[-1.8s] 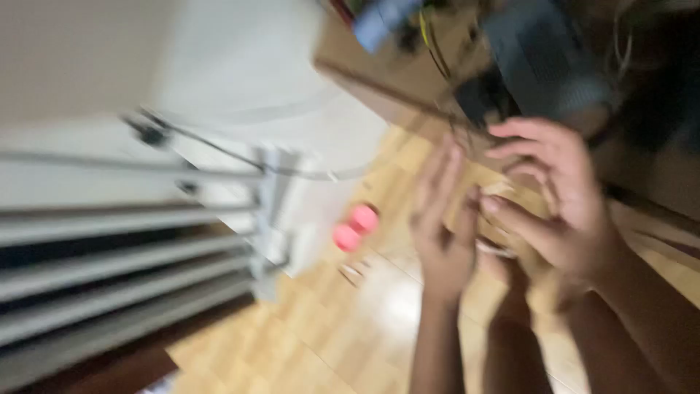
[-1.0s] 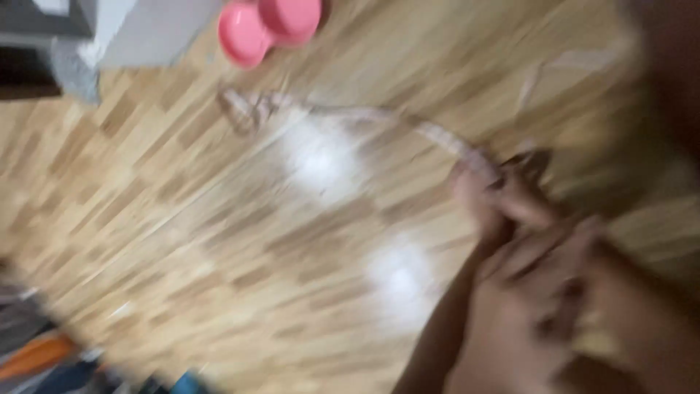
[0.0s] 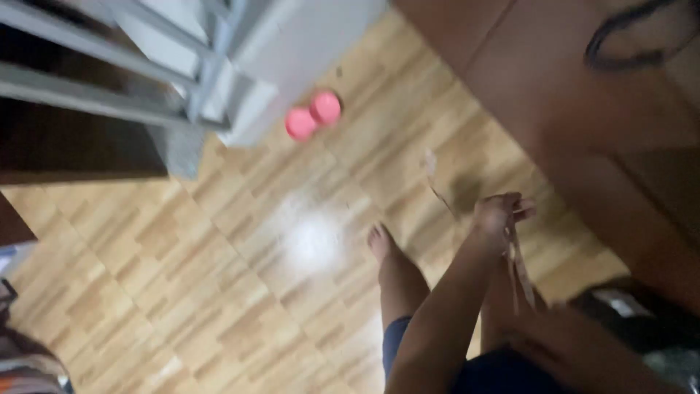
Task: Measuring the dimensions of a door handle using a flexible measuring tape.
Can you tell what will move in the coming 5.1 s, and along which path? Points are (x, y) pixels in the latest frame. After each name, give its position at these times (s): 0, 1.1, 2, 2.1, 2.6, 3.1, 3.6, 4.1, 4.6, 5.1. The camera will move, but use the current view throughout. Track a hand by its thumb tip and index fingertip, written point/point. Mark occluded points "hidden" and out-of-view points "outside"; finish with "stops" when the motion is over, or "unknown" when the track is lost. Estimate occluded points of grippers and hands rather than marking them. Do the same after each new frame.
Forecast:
pale pink flexible measuring tape: (514, 254) hidden hidden hidden outside hidden outside hidden outside hidden
left hand: (509, 196)/(522, 197) (295, 204)/(342, 198) (334, 203)/(365, 191) (324, 200)/(337, 178) (208, 282)/(177, 289) (148, 224)/(140, 222) (215, 238)/(165, 183) (238, 249)/(221, 246) (215, 221)/(215, 206) (249, 217)/(225, 196)
right hand: (541, 330)/(524, 307) (352, 228)/(354, 193) (315, 228)/(306, 199) (316, 220)/(318, 196) (288, 227)/(281, 173) (242, 277)/(245, 228) (232, 229)/(239, 200) (302, 206)/(295, 196) (273, 218)/(264, 193) (317, 239)/(322, 219)

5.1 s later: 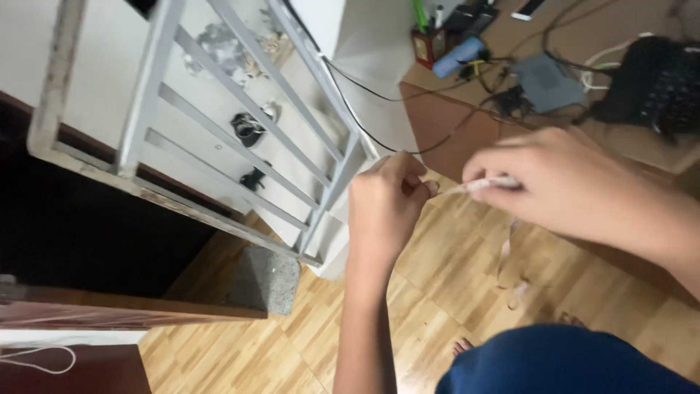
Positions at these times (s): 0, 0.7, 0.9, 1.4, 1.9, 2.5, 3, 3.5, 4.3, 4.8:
pale pink flexible measuring tape: (481, 185) (459, 210) (456, 195) (487, 198) (473, 203) (460, 207) (448, 199) (482, 233) (461, 204) (464, 196)
left hand: (431, 186)/(417, 170) (458, 202)/(450, 196) (443, 165)/(434, 165) (452, 203)/(429, 192) (474, 219)/(448, 181) (452, 201)/(449, 188) (420, 173)/(409, 167) (477, 236)/(462, 152) (461, 198)/(452, 192) (428, 177)/(415, 181)
right hand: (482, 197)/(478, 188) (466, 210)/(456, 195) (481, 240)/(442, 212) (534, 242)/(462, 202) (510, 118)/(466, 178) (488, 206)/(484, 213) (464, 226)/(460, 225) (498, 213)/(492, 213) (496, 202)/(488, 189) (463, 218)/(457, 191)

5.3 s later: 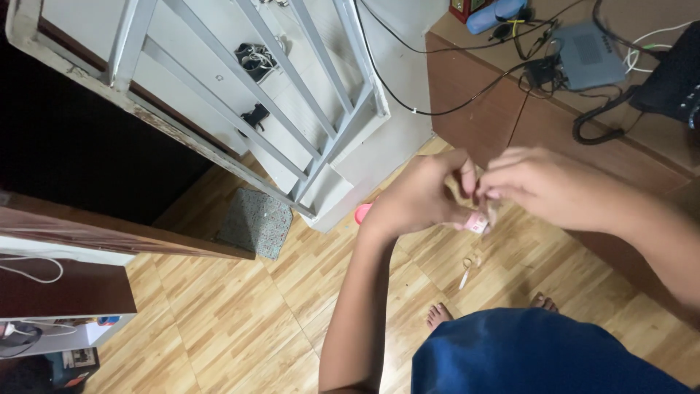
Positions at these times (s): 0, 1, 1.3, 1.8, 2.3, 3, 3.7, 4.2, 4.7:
pale pink flexible measuring tape: (478, 221) (457, 164) (453, 160) (478, 177) (464, 205) (469, 200) (454, 184) (474, 183) (484, 212)
left hand: (483, 222)/(470, 193) (453, 155)/(438, 152) (443, 152)/(429, 153) (428, 164)/(414, 165) (451, 195)/(434, 192) (470, 198)/(473, 182) (458, 182)/(459, 161) (427, 157)/(424, 160) (483, 217)/(472, 197)
right hand: (490, 199)/(476, 199) (480, 173)/(478, 169) (490, 166)/(482, 158) (507, 182)/(496, 188) (497, 213)/(506, 205) (494, 172)/(484, 164) (482, 155)/(475, 153) (475, 199)/(474, 185) (502, 176)/(498, 177)

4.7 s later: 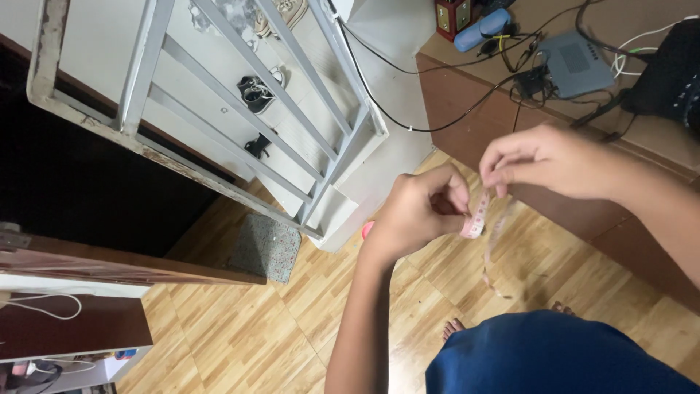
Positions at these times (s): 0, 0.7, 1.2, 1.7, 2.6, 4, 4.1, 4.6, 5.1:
pale pink flexible measuring tape: (477, 219) (467, 189) (473, 172) (466, 185) (486, 158) (469, 151) (470, 157) (465, 155) (453, 251)
left hand: (475, 224)/(462, 205) (465, 186)/(452, 185) (465, 184)/(461, 180) (464, 185)/(467, 171) (484, 170)/(475, 151) (461, 165)/(453, 146) (460, 166)/(456, 151) (458, 164)/(447, 153) (457, 169)/(457, 161)
right hand: (492, 181)/(488, 182) (472, 204)/(464, 177) (486, 170)/(473, 150) (485, 191)/(472, 167) (497, 171)/(478, 144) (484, 161)/(468, 136) (485, 166)/(467, 138) (484, 161)/(472, 146) (480, 173)/(461, 153)

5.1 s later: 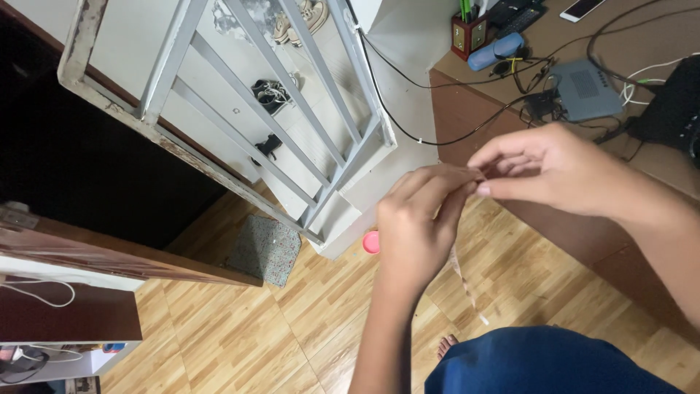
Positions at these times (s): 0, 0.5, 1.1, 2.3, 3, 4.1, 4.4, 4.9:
pale pink flexible measuring tape: (457, 263) (494, 176) (497, 166) (485, 173) (481, 177) (475, 160) (473, 161) (438, 170)
left hand: (468, 183)/(469, 175) (485, 185)/(481, 174) (459, 190)/(456, 184) (485, 195)/(483, 172) (480, 184)/(474, 168) (465, 172)/(463, 158) (460, 181)/(459, 164) (416, 176)/(411, 166)
right hand: (488, 191)/(470, 170) (505, 190)/(494, 180) (549, 156)/(533, 145) (502, 185)/(487, 163) (495, 179)/(480, 169) (492, 172)/(482, 160) (488, 171)/(474, 158) (478, 186)/(467, 177)

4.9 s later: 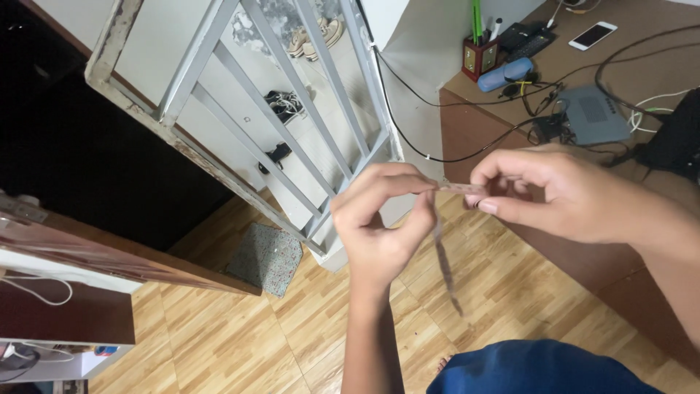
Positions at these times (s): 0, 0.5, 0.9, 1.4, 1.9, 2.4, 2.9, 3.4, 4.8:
pale pink flexible measuring tape: (451, 189) (481, 173) (477, 162) (486, 264) (482, 169) (490, 176) (483, 170) (495, 181) (517, 168)
left hand: (430, 194)/(427, 184) (463, 200)/(463, 189) (486, 182)/(472, 177) (479, 179)/(474, 166) (480, 184)/(472, 173) (490, 185)/(475, 176) (480, 181)/(475, 175) (490, 188)/(486, 178) (519, 187)/(509, 180)
right hand: (488, 208)/(477, 198) (498, 181)/(481, 163) (495, 169)/(482, 150) (495, 178)/(479, 152) (497, 179)/(483, 167) (494, 182)/(484, 165) (494, 178)/(479, 167) (508, 192)/(500, 181) (522, 177)/(504, 171)

